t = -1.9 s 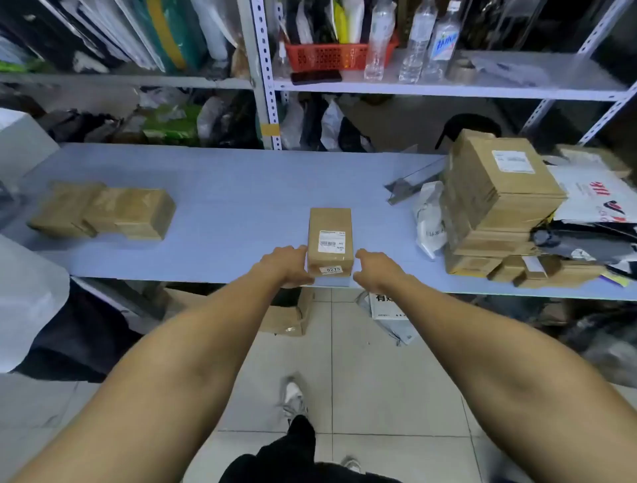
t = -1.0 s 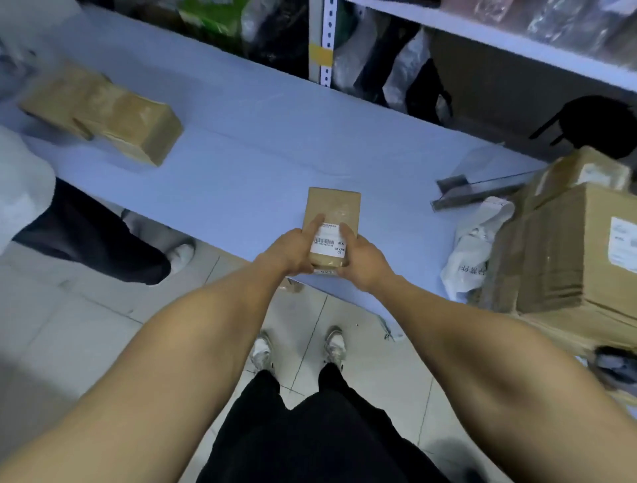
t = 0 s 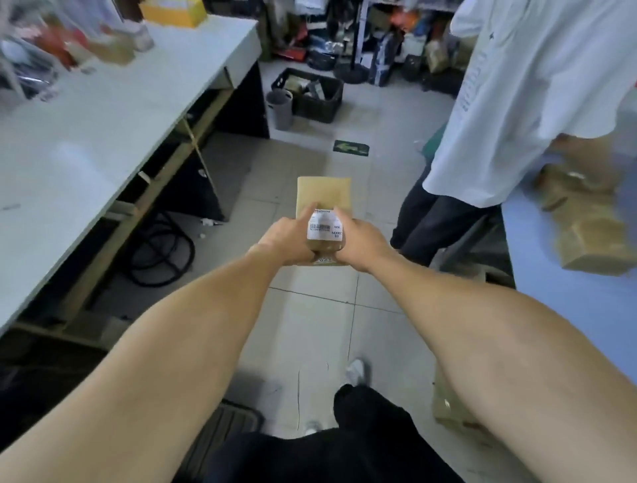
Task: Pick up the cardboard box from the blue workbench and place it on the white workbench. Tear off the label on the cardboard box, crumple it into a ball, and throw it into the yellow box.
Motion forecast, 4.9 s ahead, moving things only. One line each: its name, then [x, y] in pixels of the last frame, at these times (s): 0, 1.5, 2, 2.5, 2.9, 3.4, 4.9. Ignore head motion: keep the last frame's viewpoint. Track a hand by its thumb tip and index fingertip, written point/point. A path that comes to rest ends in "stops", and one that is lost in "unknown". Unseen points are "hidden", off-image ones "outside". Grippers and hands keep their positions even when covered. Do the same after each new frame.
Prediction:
brown cardboard box: [324, 216] [185, 47] [173, 25] [163, 17] [169, 15] [177, 19] [178, 20]
white barcode label: [324, 226] [188, 52] [177, 28] [169, 20] [175, 18] [184, 23] [184, 21]
left hand: [313, 253]/[316, 204] [195, 71]/[177, 47] [188, 47]/[165, 29] [181, 36]/[156, 24] [185, 34]/[161, 25] [195, 37]/[170, 29] [191, 30]/[175, 26]
right hand: [335, 251]/[334, 217] [201, 69]/[192, 48] [190, 42]/[178, 25] [182, 33]/[168, 20] [188, 27]/[171, 20] [193, 29]/[180, 24] [184, 25]/[184, 25]

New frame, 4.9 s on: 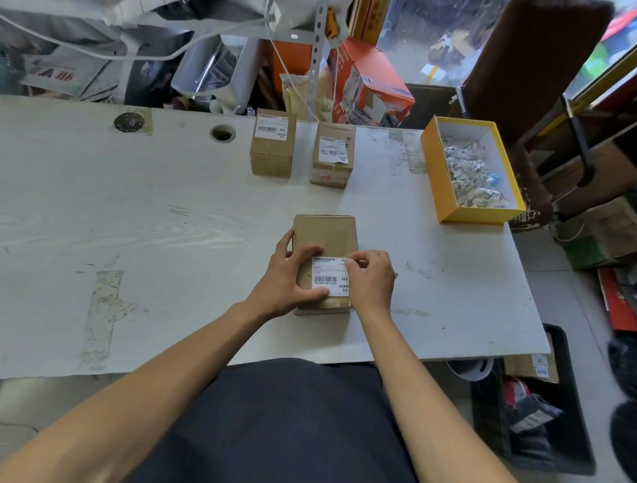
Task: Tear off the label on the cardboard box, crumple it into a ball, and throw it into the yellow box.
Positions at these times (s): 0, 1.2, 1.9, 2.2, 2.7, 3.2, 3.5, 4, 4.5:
right hand: [351, 259]/[347, 261] [350, 270]/[347, 259] [345, 272]/[342, 269] [345, 273]/[344, 262] [345, 274]/[344, 268] [342, 266]/[348, 262] [347, 260]/[346, 261] [349, 259]/[346, 263] [340, 266]/[348, 249]

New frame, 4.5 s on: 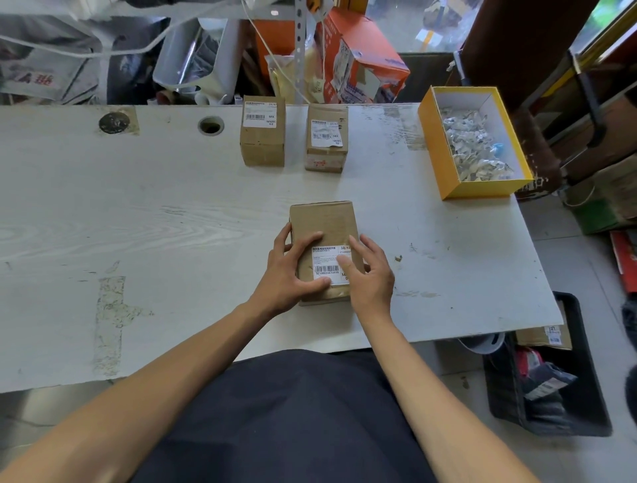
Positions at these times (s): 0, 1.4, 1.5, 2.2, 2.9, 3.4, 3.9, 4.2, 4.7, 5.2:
right hand: [341, 255]/[348, 237] [347, 249]/[345, 252] [347, 248]/[345, 253] [347, 247]/[344, 251] [348, 246]/[345, 251] [349, 245]/[346, 251] [341, 256]/[354, 231] [348, 252]/[346, 249] stops

